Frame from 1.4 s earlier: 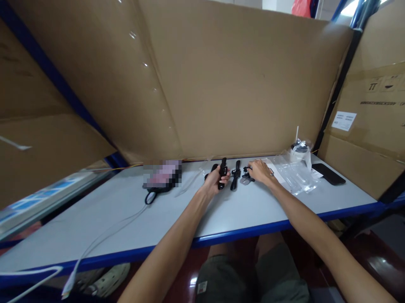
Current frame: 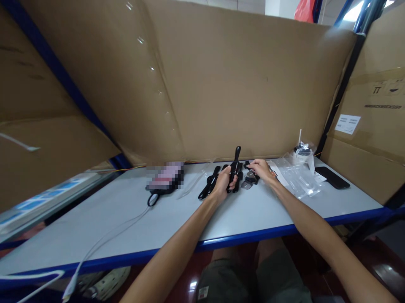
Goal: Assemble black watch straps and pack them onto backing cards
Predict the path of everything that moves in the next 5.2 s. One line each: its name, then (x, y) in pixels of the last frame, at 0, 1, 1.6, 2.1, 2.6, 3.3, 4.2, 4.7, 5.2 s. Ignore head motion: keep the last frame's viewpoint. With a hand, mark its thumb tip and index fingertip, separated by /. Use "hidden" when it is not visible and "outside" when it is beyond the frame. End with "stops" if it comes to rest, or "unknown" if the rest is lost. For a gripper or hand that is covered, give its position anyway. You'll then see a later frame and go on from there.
small gray plate: (247, 185) (247, 185) (247, 187) (246, 166) (236, 170) (233, 170) (231, 169) (232, 169) hidden
small black cover piece: hidden hidden hidden hidden hidden hidden (250, 172) (246, 163) (238, 169)
right hand: (249, 166)/(248, 168) (249, 178)/(252, 178) (246, 188)/(250, 186) (242, 165)/(247, 170) (241, 168)/(243, 172) (252, 160)/(250, 165) (251, 173)/(252, 173) (244, 165)/(247, 167) (237, 168)/(243, 171)

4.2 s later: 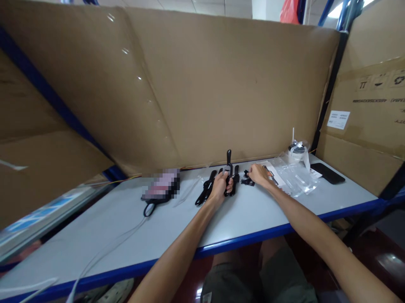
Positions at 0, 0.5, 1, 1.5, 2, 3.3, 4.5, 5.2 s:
small black cover piece: (247, 173) (241, 165) (234, 171) (234, 170) (234, 169) hidden hidden hidden
left hand: (232, 170)/(227, 176) (232, 171)/(229, 178) (234, 169)/(235, 178) (231, 166)/(234, 176) stops
right hand: (248, 174)/(249, 175) (240, 167)/(243, 169) (233, 171)/(239, 173) (232, 170)/(238, 173) (233, 170)/(237, 173) (241, 177)/(245, 177) (245, 180)/(243, 180) (248, 175)/(244, 177)

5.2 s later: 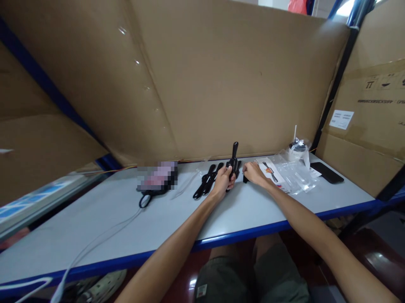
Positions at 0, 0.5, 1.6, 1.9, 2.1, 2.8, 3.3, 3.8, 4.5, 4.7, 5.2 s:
black watch strap: (233, 164) hidden (237, 175) (237, 175) (237, 176) (237, 174) (236, 175) (237, 177) (237, 176) (237, 176) (237, 172)
right hand: (248, 171)/(243, 172) (239, 167)/(237, 166) (239, 167)/(237, 169) (241, 169)/(236, 168) (237, 171)/(235, 173) (238, 165)/(240, 170) (238, 168)/(238, 169) (239, 170)/(236, 171) (242, 170)/(237, 170) (244, 167)/(239, 165) (242, 163)/(241, 163)

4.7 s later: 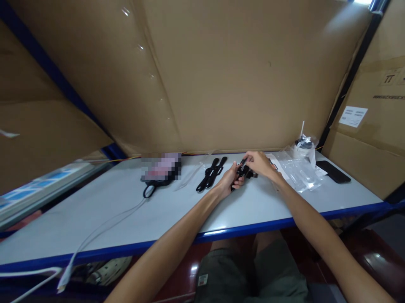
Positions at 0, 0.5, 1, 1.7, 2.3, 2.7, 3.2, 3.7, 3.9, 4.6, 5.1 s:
left hand: (240, 161)/(246, 166) (238, 169)/(240, 167) (242, 170)/(242, 170) (243, 173)/(242, 173) stops
right hand: (248, 163)/(243, 161) (246, 158)/(245, 159) (240, 167)/(240, 167) (243, 168)/(238, 169) (242, 166)/(242, 167) (243, 169)/(239, 169) (244, 167)/(239, 169) (240, 166)/(243, 171) (238, 166)/(240, 171) (237, 166)/(243, 173) (241, 163)/(245, 170)

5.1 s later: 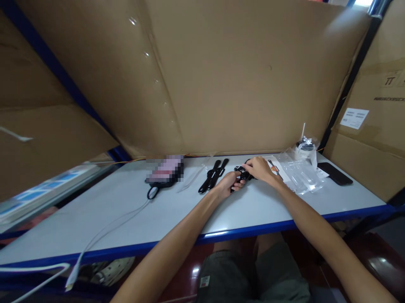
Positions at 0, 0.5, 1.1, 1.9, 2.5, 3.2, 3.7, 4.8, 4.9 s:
black watch strap: (240, 174) (240, 174) (240, 174) (240, 174) (239, 174) (238, 163) stops
left hand: (242, 174)/(242, 175) (242, 174)/(242, 175) (243, 174)/(243, 175) (242, 172)/(242, 174) (242, 171)/(242, 173) (239, 160)/(239, 164) (241, 162)/(239, 164) stops

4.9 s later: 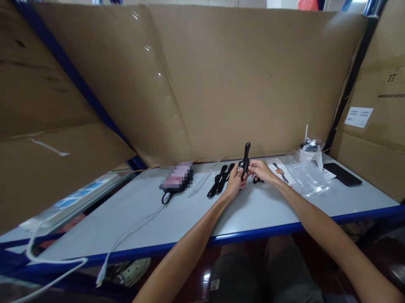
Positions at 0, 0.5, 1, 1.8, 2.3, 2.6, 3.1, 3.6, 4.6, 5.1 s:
left hand: (248, 166)/(245, 168) (246, 165)/(243, 158) (247, 166)/(245, 159) (247, 171)/(246, 161) (244, 174)/(243, 160) (243, 175)/(243, 160) (243, 178)/(244, 160) (248, 167)/(247, 167) (253, 171)/(251, 170) (253, 170)/(250, 171)
right hand: (248, 168)/(248, 170) (247, 168)/(248, 170) (249, 165)/(248, 161) (247, 166)/(247, 170) (246, 165)/(246, 170) (246, 165)/(246, 170) (247, 165)/(245, 171) (254, 154)/(253, 162) (247, 160)/(252, 168) (247, 159)/(251, 168)

